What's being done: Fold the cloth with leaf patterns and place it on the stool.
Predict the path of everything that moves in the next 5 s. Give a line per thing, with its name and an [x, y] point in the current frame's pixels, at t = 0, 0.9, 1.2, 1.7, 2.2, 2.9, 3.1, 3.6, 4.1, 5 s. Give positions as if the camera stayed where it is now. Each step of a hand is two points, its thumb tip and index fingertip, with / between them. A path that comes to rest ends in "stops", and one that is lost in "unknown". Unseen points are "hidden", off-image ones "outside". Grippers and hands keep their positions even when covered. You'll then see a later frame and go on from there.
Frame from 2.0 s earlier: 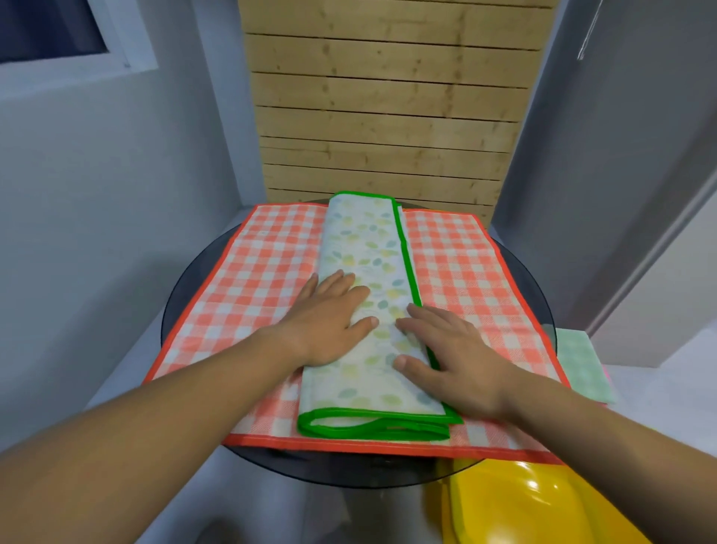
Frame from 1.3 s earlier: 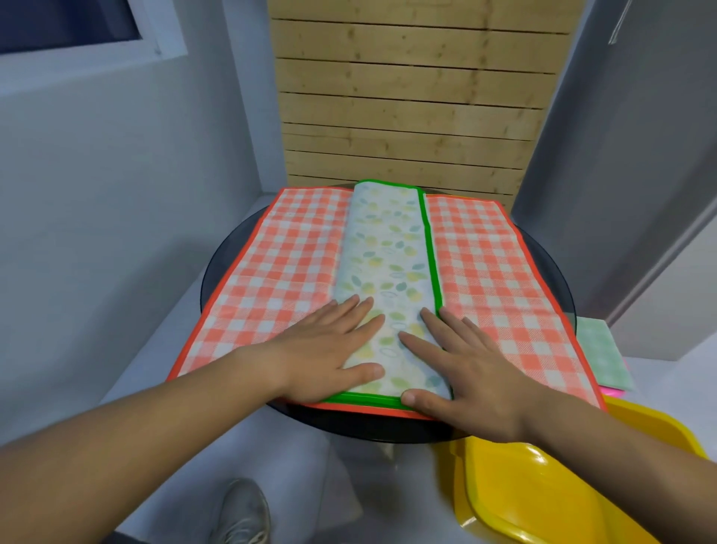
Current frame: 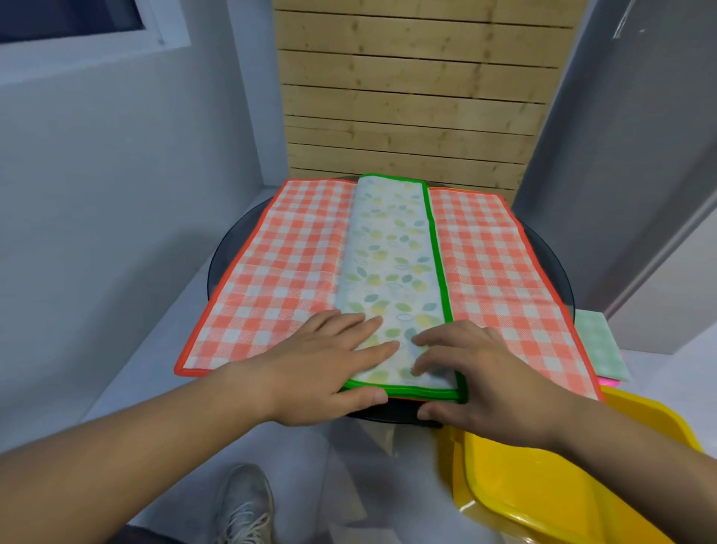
leaf-patterned cloth with green trim: [393, 280] [399, 280] [397, 252] [400, 247] [396, 246] [397, 247] [397, 247] [400, 244] [396, 243] [401, 249]
left hand: [387, 391]/[403, 334] [387, 421]/[407, 336] [376, 352]/[384, 281] [365, 258]/[372, 259] [377, 273]/[359, 247] [388, 292]/[371, 257] [375, 297]/[368, 257] [379, 306]/[379, 258] [379, 311]/[380, 265] [371, 276]/[377, 257]
right hand: [416, 414]/[408, 371] [432, 378]/[428, 376] [445, 300]/[433, 306] [434, 270]/[436, 254] [437, 281]/[432, 275] [411, 298]/[423, 278] [433, 303]/[436, 280] [425, 306]/[425, 283] [423, 308]/[424, 309] [449, 239]/[442, 246]

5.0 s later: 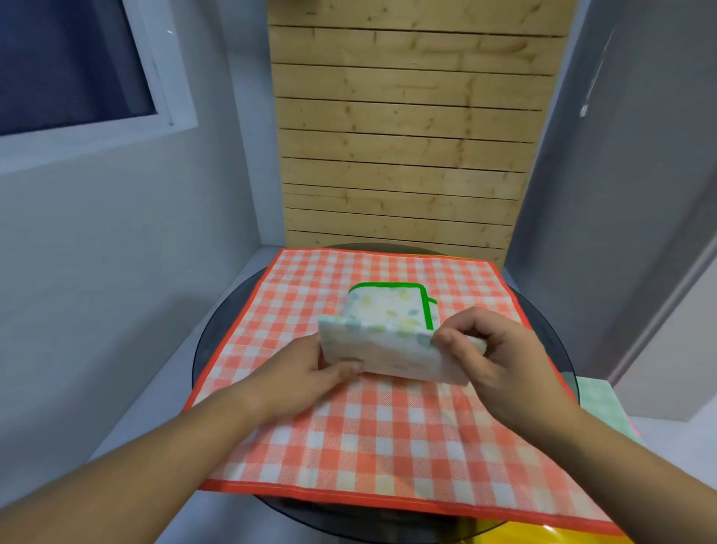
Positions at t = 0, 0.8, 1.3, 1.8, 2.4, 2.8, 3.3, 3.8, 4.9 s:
leaf-patterned cloth with green trim: [392, 337] [399, 332] [403, 337] [405, 341] [410, 344] stops
left hand: [363, 362]/[368, 339] [359, 336]/[350, 322] [361, 340]/[357, 328] [378, 344]/[364, 316] [386, 349]/[370, 317] [385, 351]/[370, 319] [404, 370]/[388, 332] [391, 354]/[385, 322] [386, 333]/[367, 303]
right hand: [440, 334]/[433, 339] [439, 340]/[463, 359] [433, 342]/[448, 368] [432, 352]/[454, 340] [447, 351]/[447, 349] [449, 353]/[453, 359] [417, 369]/[442, 351] [450, 355]/[450, 326] [436, 318]/[454, 293]

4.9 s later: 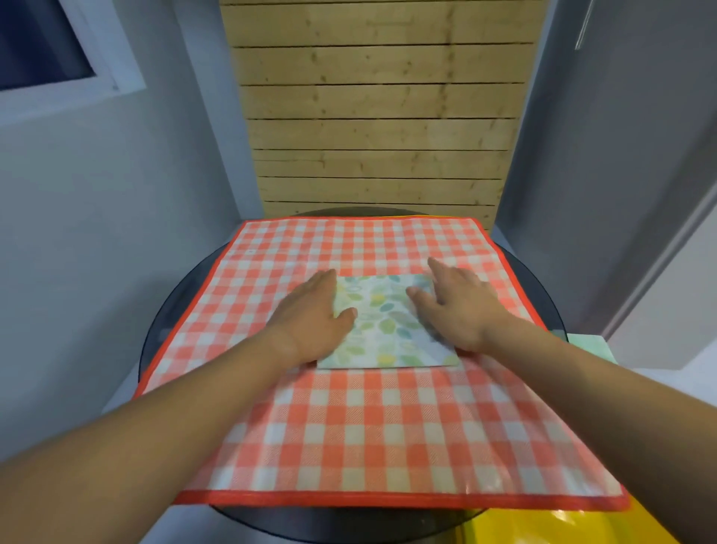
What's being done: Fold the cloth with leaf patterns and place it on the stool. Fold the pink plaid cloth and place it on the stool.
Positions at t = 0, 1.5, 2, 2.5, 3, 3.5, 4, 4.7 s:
leaf-patterned cloth with green trim: [385, 321] [700, 336] [619, 365] [579, 362] [574, 364] [596, 361] stops
pink plaid cloth with red trim: [364, 381] [364, 381] [364, 381] [364, 381] [364, 381] [364, 381] [364, 381] [359, 332]
left hand: [357, 306]/[336, 274] [676, 350]/[621, 295] [615, 379]/[560, 345] [573, 371]/[530, 343] [576, 373]/[527, 343] [640, 399]/[591, 366] [690, 349]/[646, 309] [356, 505]/[358, 409]
right hand: [411, 285]/[433, 256] outside [664, 362]/[653, 349] [608, 362]/[607, 357] [599, 362]/[604, 359] [677, 353]/[672, 351] outside/[710, 332] [400, 502]/[400, 445]

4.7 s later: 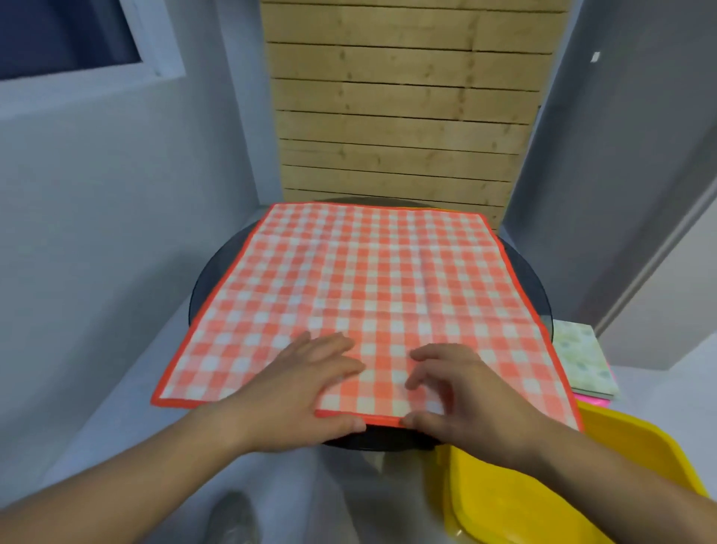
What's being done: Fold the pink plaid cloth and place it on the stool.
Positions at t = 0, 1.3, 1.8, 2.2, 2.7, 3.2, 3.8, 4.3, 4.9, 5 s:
pink plaid cloth with red trim: [373, 297] [379, 267] [381, 274] [380, 281] [380, 280] [382, 271] [382, 266] [386, 299] stops
left hand: [366, 420]/[370, 355] [359, 296]/[339, 309] [343, 231]/[338, 239] [342, 242]/[342, 252] [345, 243]/[346, 243] [354, 289]/[360, 278] [355, 300]/[358, 298] [358, 342]/[358, 316] [334, 313]/[314, 294] [347, 301]/[332, 281]
right hand: [400, 420]/[402, 383] [398, 304]/[416, 313] [397, 228]/[415, 236] [396, 245]/[404, 253] [395, 246]/[398, 248] [396, 302]/[398, 299] [408, 297]/[403, 302] [408, 353]/[402, 323] [407, 358]/[405, 321] [405, 342]/[403, 320]

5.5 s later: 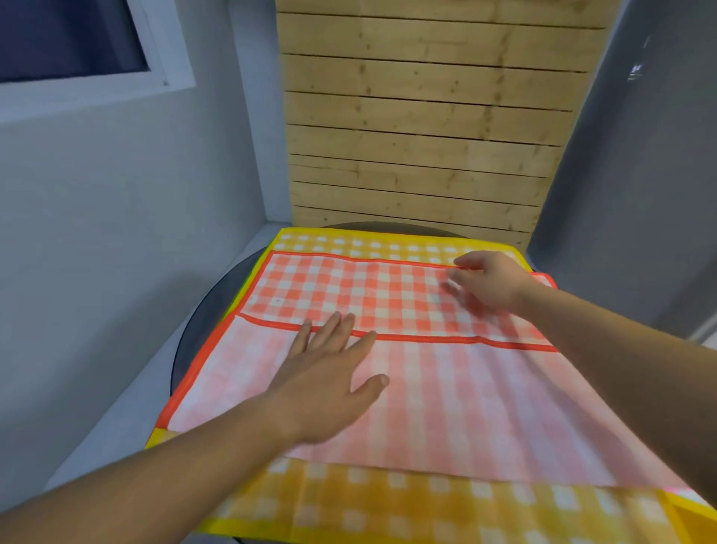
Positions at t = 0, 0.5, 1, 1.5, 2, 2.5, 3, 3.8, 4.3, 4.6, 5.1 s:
pink plaid cloth with red trim: [403, 353] [408, 351] [426, 349] [431, 395] [422, 402] [420, 401] [421, 405] [408, 399] [401, 398] [411, 400] [415, 397]
left hand: [386, 372]/[377, 323] [384, 371]/[376, 318] [390, 351]/[392, 310] [438, 467]/[444, 379] [424, 476]/[438, 404] [425, 476]/[437, 403] [421, 476]/[415, 389] [388, 368]/[360, 321] [297, 338]/[261, 306] [397, 366]/[403, 323] [412, 386]/[409, 335]
right hand: [448, 270]/[455, 266] [445, 253]/[448, 257] [492, 252]/[494, 263] [492, 452]/[491, 449] [484, 475]/[474, 463] [482, 485]/[471, 460] [472, 433]/[460, 407] [427, 388]/[422, 338] [425, 385]/[421, 338] [424, 386]/[421, 338] [493, 378]/[501, 335]

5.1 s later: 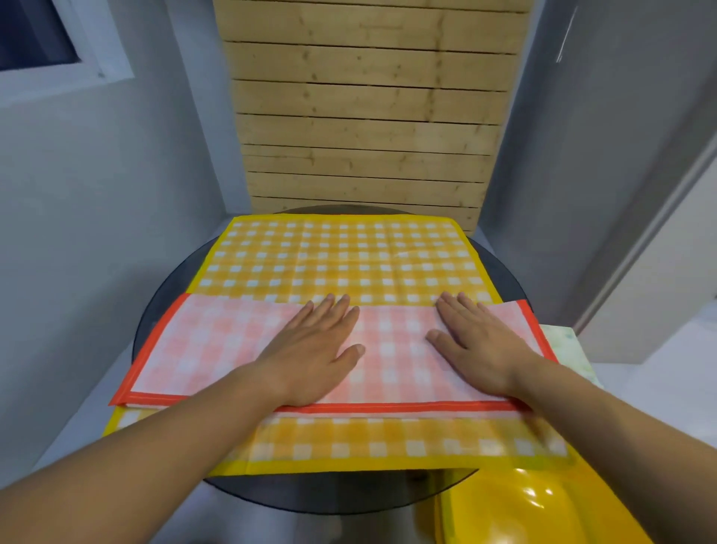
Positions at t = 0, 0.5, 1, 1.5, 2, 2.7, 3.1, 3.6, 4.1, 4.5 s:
pink plaid cloth with red trim: [364, 354] [365, 354] [355, 365] [334, 327] [350, 325] [345, 332] [345, 333] [341, 332] [334, 308] [347, 292]
left hand: [359, 344]/[357, 302] [345, 322]/[340, 288] [314, 323]/[304, 322] [301, 291]/[288, 302] [359, 375]/[350, 321] [355, 497]/[368, 383] [353, 494]/[366, 383] [337, 513]/[360, 380] [329, 411]/[340, 344] [303, 296]/[326, 305]
right hand: [429, 329]/[438, 294] [460, 326]/[473, 289] [394, 356]/[390, 322] [380, 354]/[370, 334] [390, 372]/[381, 345] [382, 504]/[377, 447] [380, 483]/[386, 466] [379, 436]/[368, 429] [397, 342]/[381, 355] [397, 273]/[391, 261]

